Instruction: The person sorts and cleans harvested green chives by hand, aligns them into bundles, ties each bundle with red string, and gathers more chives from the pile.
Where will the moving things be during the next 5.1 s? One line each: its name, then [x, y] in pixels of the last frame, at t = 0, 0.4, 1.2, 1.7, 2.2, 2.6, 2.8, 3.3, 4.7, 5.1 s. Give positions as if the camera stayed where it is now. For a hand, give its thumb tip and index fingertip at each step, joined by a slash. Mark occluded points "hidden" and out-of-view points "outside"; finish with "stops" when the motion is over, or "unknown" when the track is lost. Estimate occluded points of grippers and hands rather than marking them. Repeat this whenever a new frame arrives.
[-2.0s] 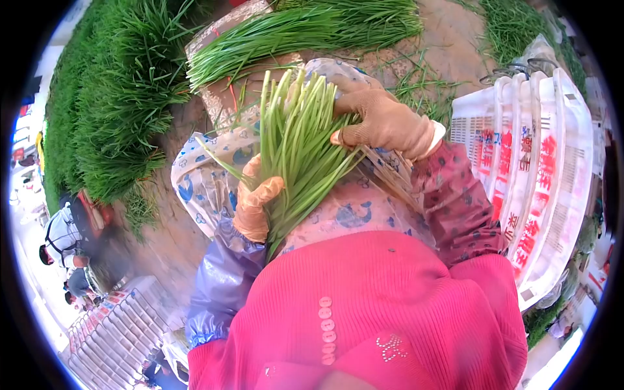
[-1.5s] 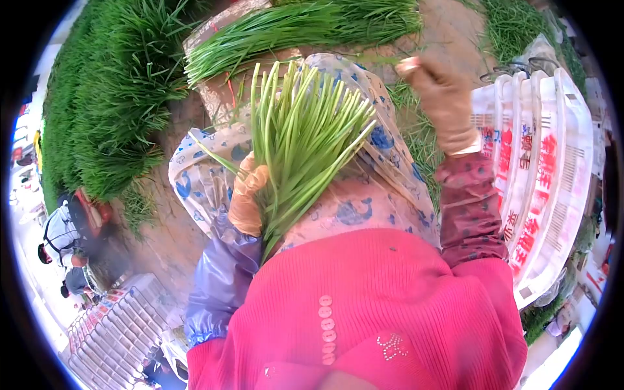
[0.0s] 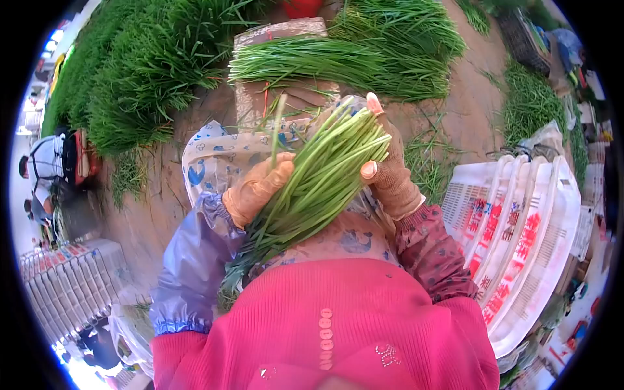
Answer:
bunch of green chives: [317, 180] [332, 195] [510, 164] [542, 91] [523, 96] [434, 26] [358, 13] [327, 54] [303, 56] hidden
left hand: [291, 163]/[308, 160] [328, 190]/[309, 181] [295, 113]/[283, 82] [317, 137]/[320, 105] [384, 106]/[395, 17] [464, 87]/outside [415, 32]/outside [328, 39]/[329, 30] [280, 84]/[280, 37] [280, 84]/[283, 39]
right hand: [367, 170]/[366, 103] [336, 159]/[335, 124] [587, 182]/[587, 175] unknown

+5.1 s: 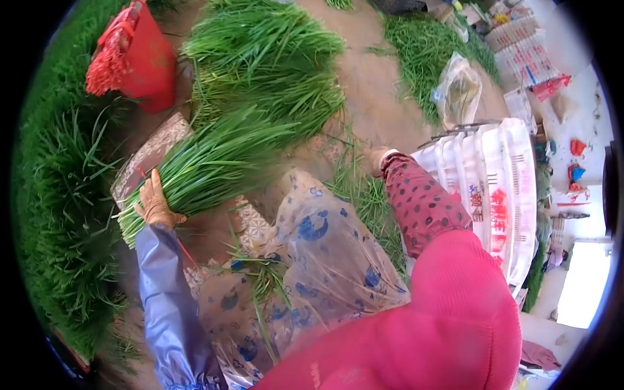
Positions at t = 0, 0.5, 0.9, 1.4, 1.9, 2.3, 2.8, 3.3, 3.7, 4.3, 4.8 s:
bunch of green chives: hidden hidden hidden [298, 148] [297, 148] [296, 152] [295, 146] [303, 146] [337, 188] [397, 170] [382, 105]
left hand: [185, 222]/[154, 169] [182, 218]/[149, 174] [161, 172]/[156, 175] [153, 179]/[149, 182] [157, 189]/[142, 183] [178, 183]/[157, 169] [177, 195]/[151, 172] [172, 195]/[150, 174] [182, 205]/[148, 173] [178, 221]/[156, 141] [452, 190]/[363, 118]
right hand: [373, 171]/[363, 153] [318, 121]/[315, 112] [310, 108]/[306, 104] [316, 151]/[309, 143] [331, 152]/[328, 126] [331, 161]/[326, 141] [332, 153]/[327, 139] [342, 153]/[338, 142] [370, 196]/[357, 203] [407, 197]/[391, 201] [387, 221]/[386, 195]

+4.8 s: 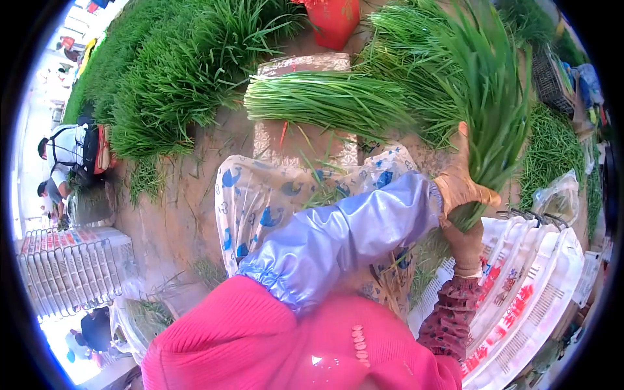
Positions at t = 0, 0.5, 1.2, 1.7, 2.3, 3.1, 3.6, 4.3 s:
bunch of green chives: [487, 127] [511, 160] [457, 174] [464, 152] [477, 190] [464, 198] [438, 219] [422, 244]
left hand: [503, 207]/[471, 128] [503, 195]/[507, 165] [442, 169]/[447, 170] [468, 163]/[475, 128] [475, 215]/[456, 216] [449, 236]/[449, 231] [398, 235]/[426, 200] [382, 273]/[388, 259]
right hand: [442, 221]/[454, 204] [511, 203]/[518, 165] [446, 177]/[457, 163] [456, 160]/[461, 158] [482, 186]/[488, 182] [433, 249]/[433, 227] [480, 220]/[469, 201] [438, 248]/[437, 250]

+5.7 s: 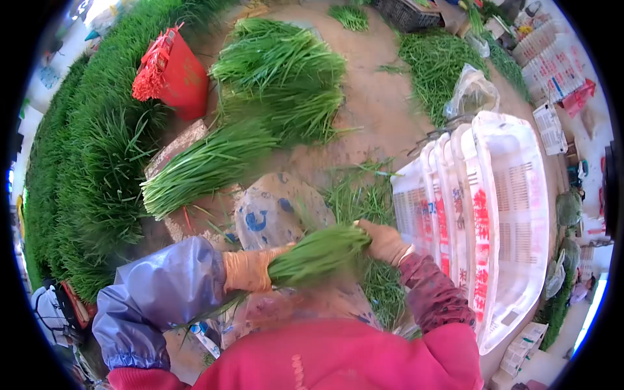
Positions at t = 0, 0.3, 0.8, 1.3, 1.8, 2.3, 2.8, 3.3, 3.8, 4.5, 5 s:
bunch of green chives: [307, 258] [301, 238] [274, 243] [265, 255] [244, 283] [264, 256] [249, 229] [246, 230] [257, 235] [266, 253] [270, 245]
left hand: [284, 294]/[309, 249] [236, 254]/[274, 221] [215, 255]/[252, 236] [212, 269]/[252, 250] [220, 260]/[264, 250] [207, 266]/[227, 241] [216, 281]/[218, 268] [223, 282]/[222, 272] [229, 284]/[232, 260] [234, 289]/[241, 263] [233, 289]/[237, 258]
right hand: [359, 255]/[361, 223] [391, 207]/[390, 198] [359, 217]/[363, 193] [321, 203]/[324, 197] [254, 310]/[207, 260] [342, 219]/[337, 208] [374, 205]/[371, 182] [295, 211]/[308, 182] [296, 207]/[300, 183] [296, 201]/[302, 184] [353, 205]/[356, 212]

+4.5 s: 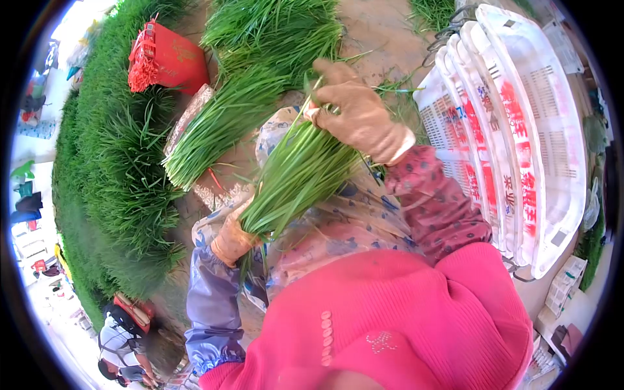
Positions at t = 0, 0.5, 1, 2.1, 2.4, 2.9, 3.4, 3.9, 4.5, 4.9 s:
left hand: [268, 228]/[271, 199] [267, 230]/[267, 195] [269, 236]/[266, 201] [260, 227]/[260, 222] [269, 232]/[269, 215] [272, 241]/[273, 220] [272, 248]/[275, 228] [273, 235]/[272, 215] [262, 237]/[271, 221] [267, 236]/[273, 212]
right hand: [310, 107]/[313, 92] [372, 100]/[379, 110] [391, 98]/[387, 92] [348, 125]/[327, 89] [339, 145]/[324, 103] [382, 95]/[378, 83] [329, 126]/[314, 98] [333, 125]/[320, 114] [386, 115]/[386, 95] [360, 126]/[350, 108]

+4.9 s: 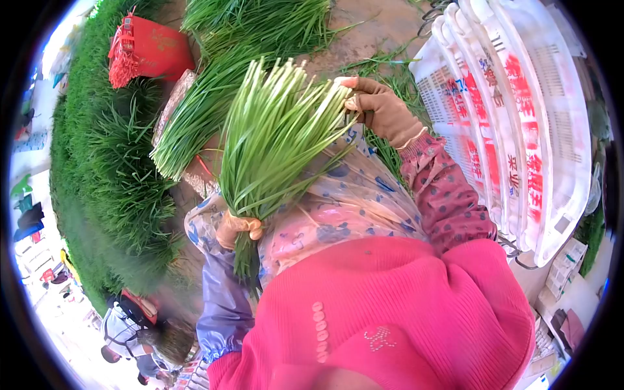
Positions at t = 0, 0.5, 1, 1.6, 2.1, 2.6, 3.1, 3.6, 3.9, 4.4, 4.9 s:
bunch of green chives: [273, 151] [280, 149] [283, 159] [279, 160] [277, 161] [277, 159] [270, 148] [239, 139] [192, 90] [243, 154] [278, 175]
left hand: [255, 226]/[260, 199] [262, 226]/[266, 196] [265, 231]/[267, 202] [258, 234]/[261, 206] [261, 229]/[261, 212] [262, 228]/[263, 209] [265, 221]/[262, 196] [234, 203]/[232, 172] [188, 167]/[186, 134] [194, 208]/[218, 168] [240, 279]/[238, 238]
right hand: [348, 102]/[337, 82] [335, 103]/[332, 64] [347, 127]/[334, 96] [395, 68]/[393, 60] [348, 130]/[345, 96] [354, 90]/[353, 71] [328, 61]/[314, 45] [394, 49]/[379, 38] [304, 178]/[292, 191] [278, 67]/[237, 79] [259, 83]/[216, 109]

